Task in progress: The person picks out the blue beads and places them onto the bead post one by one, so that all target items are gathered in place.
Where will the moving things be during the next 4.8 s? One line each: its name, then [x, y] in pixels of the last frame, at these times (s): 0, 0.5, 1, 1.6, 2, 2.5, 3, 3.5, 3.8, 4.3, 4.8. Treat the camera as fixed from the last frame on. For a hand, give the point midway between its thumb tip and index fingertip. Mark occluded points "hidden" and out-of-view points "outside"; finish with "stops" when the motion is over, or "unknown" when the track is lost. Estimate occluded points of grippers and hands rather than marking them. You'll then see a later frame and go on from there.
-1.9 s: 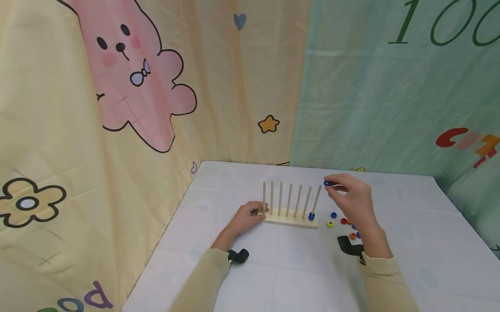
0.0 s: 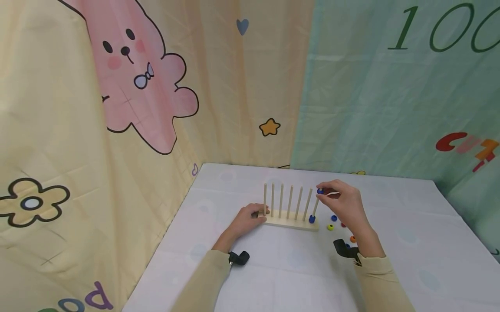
blue bead: [320, 192] [319, 194] [318, 196] [317, 199] [316, 202] [315, 205] [314, 209] [314, 211] stops
right hand: [317, 193] [315, 195] [315, 196] [314, 201] [313, 203] [312, 208] [311, 212] [310, 214] [309, 215] [311, 215] [323, 208]

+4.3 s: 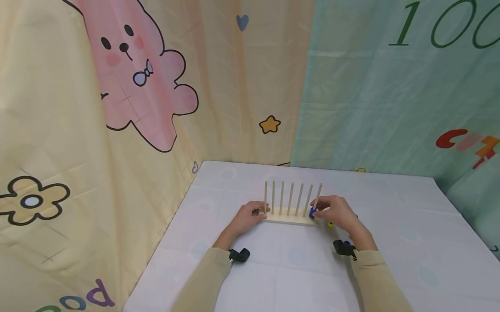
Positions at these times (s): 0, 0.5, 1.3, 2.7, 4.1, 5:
blue bead: [334, 216] [334, 216] [334, 216] [335, 210] [335, 196] [330, 184]
right hand: [311, 212] [323, 206] [331, 210] [331, 212] [331, 197] [327, 186]

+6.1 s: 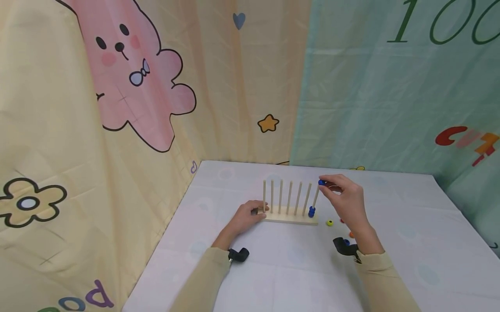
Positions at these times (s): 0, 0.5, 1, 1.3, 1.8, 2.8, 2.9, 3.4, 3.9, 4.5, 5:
blue bead: [322, 183] [321, 183] [320, 184] [319, 184] [318, 188] [317, 195] [317, 195] [315, 199] [314, 201] [313, 206] [313, 207]
right hand: [319, 183] [318, 183] [315, 185] [316, 186] [316, 188] [314, 196] [313, 197] [312, 201] [312, 203] [310, 208] [309, 210]

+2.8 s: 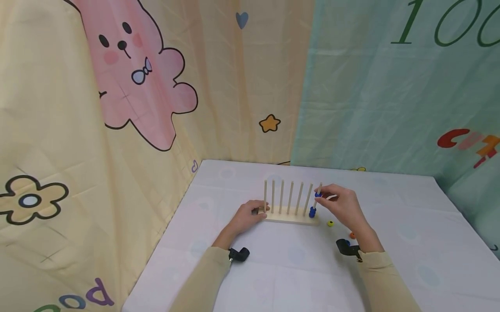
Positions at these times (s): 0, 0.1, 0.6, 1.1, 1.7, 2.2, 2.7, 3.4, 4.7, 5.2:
blue bead: [318, 195] [318, 196] [316, 199] [315, 202] [314, 206] stops
right hand: [315, 196] [315, 197] [313, 202] [313, 204] [311, 209] [310, 210] [311, 209] [328, 207] [343, 240] [343, 246]

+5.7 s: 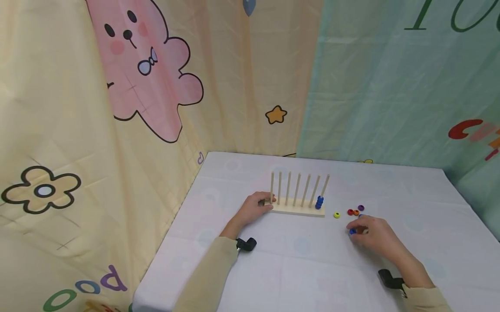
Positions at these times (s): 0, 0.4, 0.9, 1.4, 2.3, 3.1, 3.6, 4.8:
blue bead: [352, 231] [352, 228] [350, 223] [349, 218] [347, 204] [341, 189] [340, 179] [329, 176]
right hand: [348, 235] [349, 231] [346, 226] [346, 220] [343, 207] [337, 190] [336, 179] [326, 176]

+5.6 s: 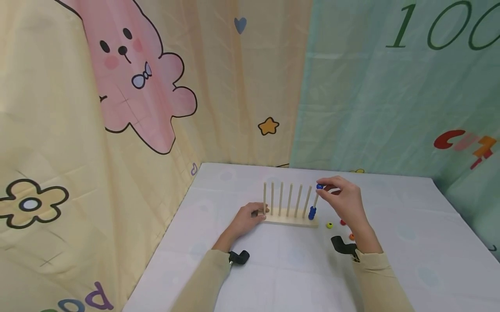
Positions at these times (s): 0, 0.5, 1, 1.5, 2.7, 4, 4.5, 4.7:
blue bead: [320, 186] [320, 189] [318, 191] [317, 196] [315, 203] stops
right hand: [317, 187] [316, 189] [315, 191] [314, 196] [312, 204] [331, 204] [350, 210] [354, 213]

